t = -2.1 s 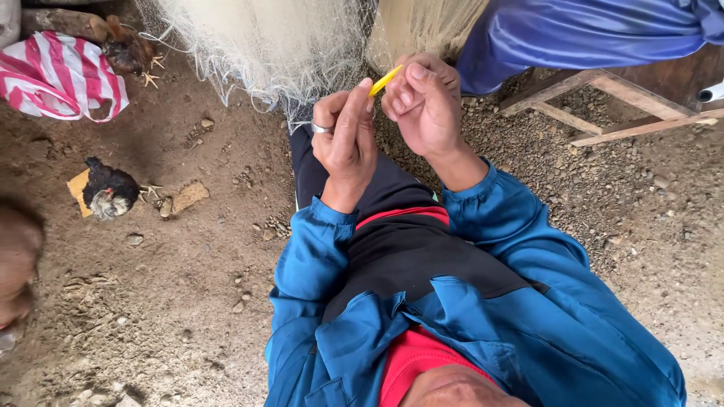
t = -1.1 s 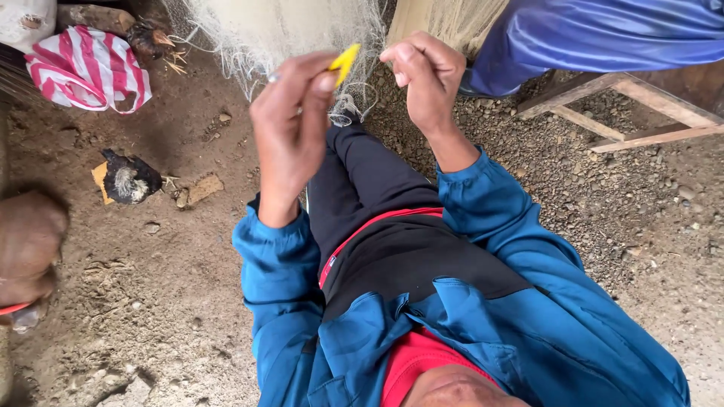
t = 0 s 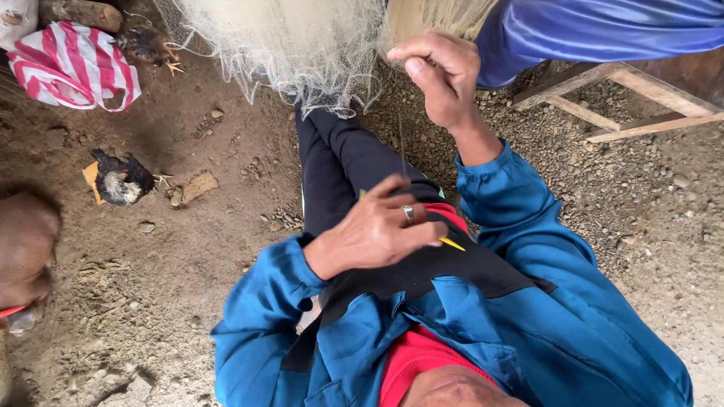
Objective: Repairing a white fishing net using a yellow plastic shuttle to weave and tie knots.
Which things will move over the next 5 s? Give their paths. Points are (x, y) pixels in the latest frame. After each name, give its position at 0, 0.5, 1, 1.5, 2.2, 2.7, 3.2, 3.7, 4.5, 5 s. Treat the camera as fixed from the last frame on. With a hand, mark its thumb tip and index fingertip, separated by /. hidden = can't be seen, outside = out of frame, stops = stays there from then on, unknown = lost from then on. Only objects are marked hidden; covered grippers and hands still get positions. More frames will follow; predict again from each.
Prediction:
yellow plastic netting shuttle: (409, 219) (410, 220) (403, 229) (401, 261) (368, 268) (375, 59) (397, 29) (387, 47) (387, 28) (198, 191)
white fishing net: (300, 47) (301, 54) (296, 55) (290, 54) (293, 40) (280, 35) (274, 35) (264, 31) (264, 30) (273, 29)
left hand: (440, 236)/(439, 225) (422, 221)/(431, 227) (413, 228)/(418, 237) (414, 263)/(423, 266) (384, 280)/(390, 281) (382, 56)/(390, 37) (416, 22)/outside (398, 50)/(391, 34) (399, 26)/outside (161, 178)/(164, 172)
right hand: (408, 62)/(394, 57) (410, 58)/(396, 51) (414, 56)/(414, 54) (417, 31)/(419, 44) outside (441, 7)/(436, 13) (434, 18)/(433, 21) (415, 30)/(414, 32) (409, 37)/(405, 38) (414, 12)/(409, 12)

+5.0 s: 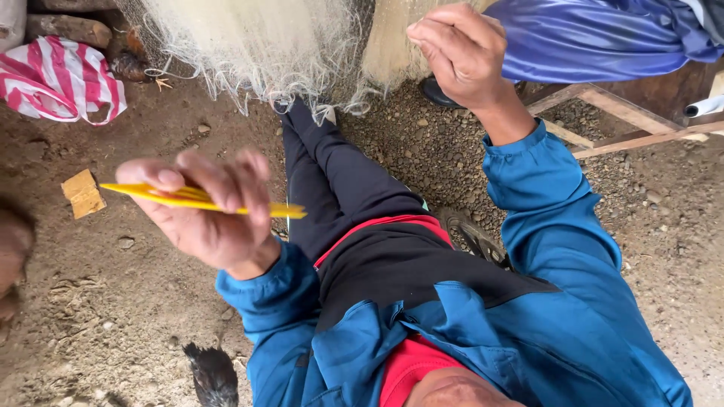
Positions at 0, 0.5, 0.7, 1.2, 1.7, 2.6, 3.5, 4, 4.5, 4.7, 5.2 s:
yellow plastic netting shuttle: (204, 200) (353, 216) (378, 219) (394, 214) (386, 193) (362, 68) (368, 74) (383, 62) (366, 51) (357, 47) (325, 47)
white fishing net: (277, 43) (288, 48) (290, 51) (294, 54) (294, 51) (310, 26) (304, 30) (267, 32) (327, 49) (260, 26) (292, 30)
left hand: (167, 187)/(171, 180) (353, 204)/(364, 178) (382, 207)/(391, 186) (401, 210)/(405, 179) (392, 191)/(391, 154) (362, 67)/(373, 54) (378, 75)/(395, 55) (404, 54)/(396, 48) outside/(343, 7) (346, 49)/(375, 28) (371, 44)/(379, 37)
right hand: (413, 31)/(410, 31) (409, 47)/(408, 44) (407, 63)/(408, 56) (411, 66)/(406, 58) (409, 54)/(410, 52) (412, 64)/(420, 60) (403, 71)/(409, 72) (387, 74)/(398, 77) (385, 56)/(390, 62) (396, 51)/(398, 51) (389, 53)/(393, 54)

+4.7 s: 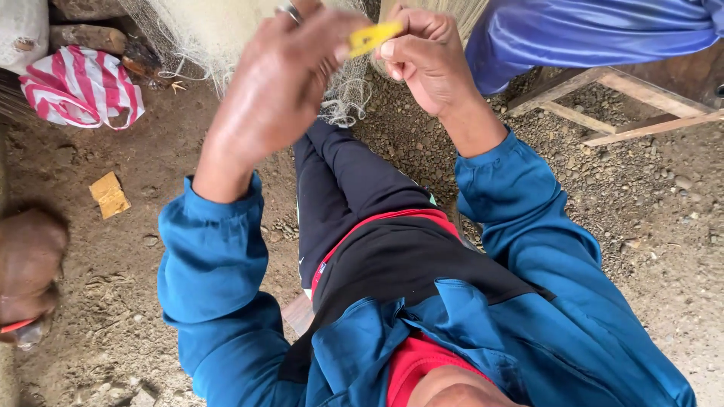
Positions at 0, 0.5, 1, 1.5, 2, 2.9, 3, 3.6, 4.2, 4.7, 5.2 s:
yellow plastic netting shuttle: (339, 50) (310, 52) (350, 131) (409, 220) (404, 223) (332, 102) (335, 101) (339, 99) (337, 100) (426, 233) (472, 255)
white fishing net: (249, 34) (281, 36) (290, 51) (292, 64) (288, 67) (282, 59) (283, 59) (280, 61) (265, 59) (279, 70) (290, 70)
left hand: (328, 53)/(355, 29) (356, 45)/(363, 38) (352, 137)/(369, 143) (422, 226)/(425, 221) (411, 218)/(418, 221) (343, 93)/(350, 67) (347, 94)/(354, 66) (354, 87)/(355, 69) (365, 91)/(379, 78) (452, 244)/(452, 239) (484, 275)/(511, 271)
right hand: (387, 49)/(388, 49) (380, 51)/(384, 52) (373, 64)/(380, 70) (385, 57)/(389, 58) (396, 61)/(395, 62) (398, 52)/(383, 59) (398, 57)/(383, 63) (400, 66)/(383, 74) (377, 71)/(376, 93) (387, 65)/(372, 70) (377, 62)/(377, 68)

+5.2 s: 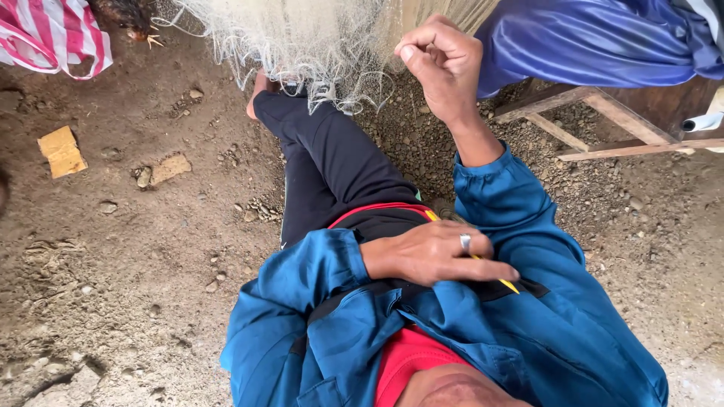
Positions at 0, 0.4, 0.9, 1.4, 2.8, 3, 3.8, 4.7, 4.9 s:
yellow plastic netting shuttle: (473, 252) (347, 183) (197, 117) (352, 266) (369, 57) (389, 47) hidden (362, 121) (409, 188)
white fishing net: (311, 40) (295, 35) (297, 41) (288, 48) (287, 30) (280, 31) (314, 37) (298, 33) (299, 37)
left hand: (482, 272)/(511, 270) (363, 171)/(367, 166) (162, 146)/(143, 134) (360, 273)/(375, 263) (391, 58)/(404, 28) (406, 38)/(418, 18) unknown
right hand: (402, 48)/(401, 54) (418, 15)/(417, 23) outside/(438, 16) (411, 2)/(412, 3) (417, 54)/(408, 49) (405, 58)/(400, 44) (403, 35)/(389, 43) (399, 86)/(383, 61) (403, 66)/(388, 51)

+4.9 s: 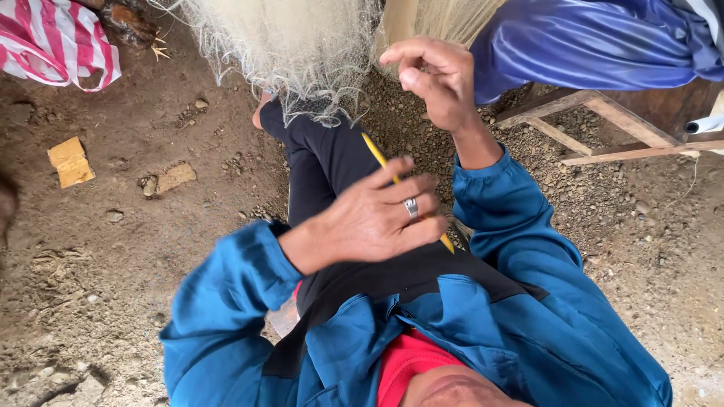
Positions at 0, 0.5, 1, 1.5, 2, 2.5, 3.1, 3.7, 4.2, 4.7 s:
yellow plastic netting shuttle: (408, 193) (391, 222) (417, 265) (418, 265) (342, 231) (407, 70) (285, 125) (371, 221) (393, 196) (357, 64)
white fishing net: (300, 47) (295, 56) (289, 55) (288, 54) (294, 40) (271, 33) (280, 23) (292, 35) (298, 37) (299, 23)
left hand: (431, 216)/(438, 211) (407, 219)/(408, 219) (436, 273)/(443, 271) (434, 277)/(442, 273) (353, 227)/(368, 220) (413, 69)/(413, 46) (268, 112)/(261, 97) (381, 219)/(392, 212) (395, 201)/(415, 181) (378, 61)/(392, 37)
right hand: (401, 75)/(387, 60) (398, 72)/(390, 65) (398, 66)/(406, 72) (398, 54)/(393, 59) (437, 34)/(439, 38) (442, 61)/(453, 59) (430, 39)/(431, 42) (442, 42)/(439, 36) (428, 41)/(433, 42) (426, 50)/(428, 52)

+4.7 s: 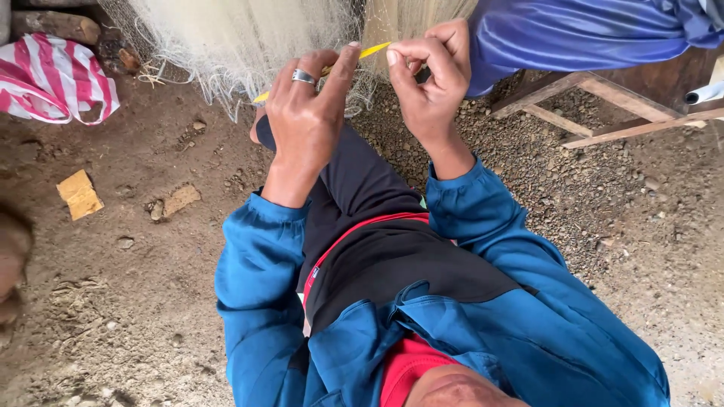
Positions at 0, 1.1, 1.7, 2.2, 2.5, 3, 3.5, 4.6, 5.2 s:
yellow plastic netting shuttle: (325, 72) (344, 52) (335, 72) (312, 69) (294, 68) (315, 109) (390, 222) (388, 243) (311, 92)
white fishing net: (260, 40) (225, 50) (224, 49) (308, 63) (271, 39) (270, 48) (272, 59) (278, 63) (266, 41)
left hand: (345, 66)/(354, 42) (369, 25)/(357, 25) (353, 24)/(350, 27) outside/(344, 15) (326, 75)/(361, 60) (356, 108)/(374, 106) (420, 227)/(419, 223) (406, 237)/(409, 242) (326, 90)/(331, 66)
right hand: (392, 50)/(393, 52) (361, 70)/(364, 65) (357, 68)/(376, 77) (358, 62)/(359, 63) (380, 55)/(377, 56) (386, 61)/(386, 63) (375, 69)/(378, 67) (367, 71)/(372, 64) (404, 50)/(383, 63)

